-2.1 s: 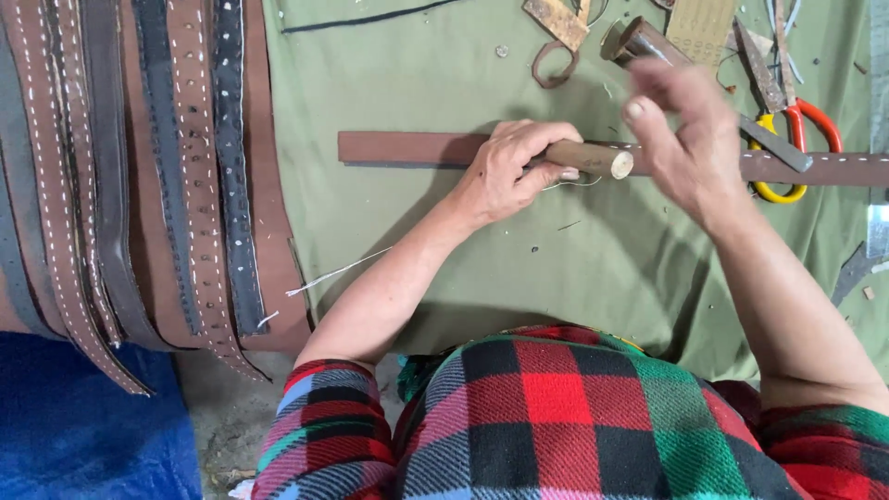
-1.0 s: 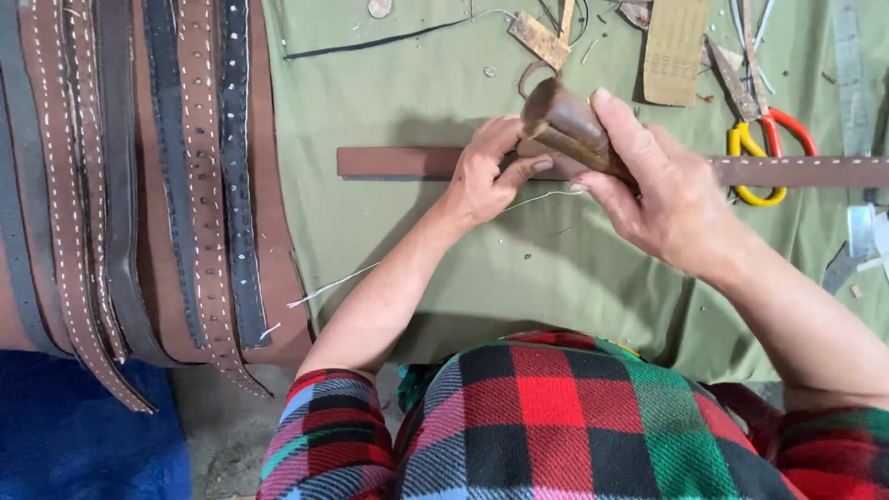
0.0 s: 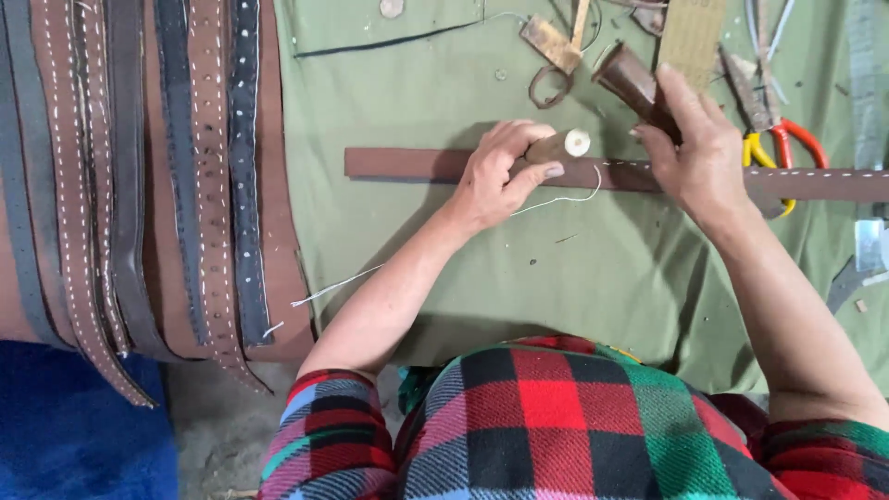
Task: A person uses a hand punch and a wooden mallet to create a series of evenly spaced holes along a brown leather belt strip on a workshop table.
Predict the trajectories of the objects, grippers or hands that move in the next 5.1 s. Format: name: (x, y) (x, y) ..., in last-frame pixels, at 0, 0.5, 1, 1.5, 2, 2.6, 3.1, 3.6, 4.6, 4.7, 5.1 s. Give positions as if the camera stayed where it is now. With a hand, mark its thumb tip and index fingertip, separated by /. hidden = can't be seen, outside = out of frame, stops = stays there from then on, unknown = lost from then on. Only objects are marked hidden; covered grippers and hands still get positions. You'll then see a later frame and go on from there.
hand punch with light wooden handle: (551, 149) (552, 152) (557, 173) (569, 182) (574, 180) (569, 175) (507, 121) (566, 185) (564, 194) (569, 190) (627, 187)
brown leather belt strip: (632, 175) (632, 175) (632, 175) (632, 175) (632, 175) (632, 175) (632, 175) (662, 169) (635, 173) (635, 173) (655, 173)
left hand: (557, 167)/(551, 144) (543, 168)/(551, 144) (569, 190)/(572, 158) (568, 198)/(577, 162) (573, 198)/(579, 160) (567, 193)/(575, 154) (545, 139)/(541, 139) (558, 191)/(571, 168) (564, 175)/(563, 139) stops
right hand: (643, 132)/(664, 72) (557, 207)/(550, 165) (561, 190)/(558, 165) (595, 201)/(593, 176) (593, 191)/(595, 174) (568, 195)/(571, 165) (732, 124)/(739, 112) (595, 193)/(580, 161) (568, 222)/(571, 191) (571, 218)/(572, 192) (623, 206)/(643, 179)

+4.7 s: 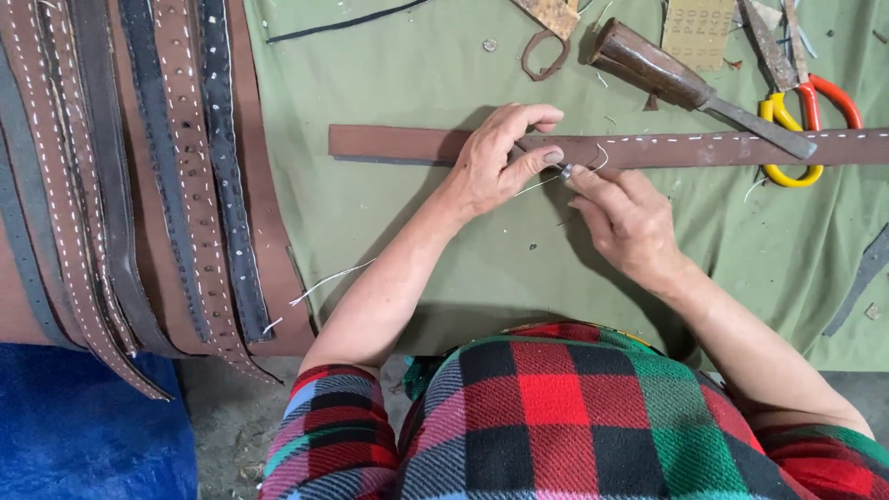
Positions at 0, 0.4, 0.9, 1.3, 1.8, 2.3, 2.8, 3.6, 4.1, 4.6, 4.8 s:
hand punch with light wooden handle: (568, 172) (633, 163) (631, 154) (632, 162) (683, 161) (697, 165) (702, 155) (672, 154) (670, 155) (662, 158) (669, 160)
brown leather belt strip: (639, 151) (661, 150) (696, 152) (721, 158) (759, 166) (762, 180) (740, 176) (726, 166) stops
white thread: (372, 261) (372, 261) (372, 261) (372, 261) (372, 261) (372, 261) (461, 206) (474, 239) (463, 248) (524, 262) (558, 257)
left hand: (562, 158)/(558, 117) (561, 157)/(556, 113) (576, 173)/(574, 160) (576, 158)/(574, 148) (611, 136)/(611, 115) (564, 138)/(567, 137) (593, 176)/(587, 177) (578, 263)/(574, 258) (606, 190)/(583, 178) (609, 242)/(597, 236) (575, 153)/(572, 132)
right hand: (573, 201)/(572, 173) (629, 185)/(651, 154) (629, 177)/(653, 152) (630, 183)/(652, 157) (682, 180)/(685, 165) (684, 191)/(694, 170) (671, 186)/(682, 178) (650, 185)/(669, 171) (647, 188)/(666, 174) (639, 191)/(660, 176) (663, 191)/(661, 175)

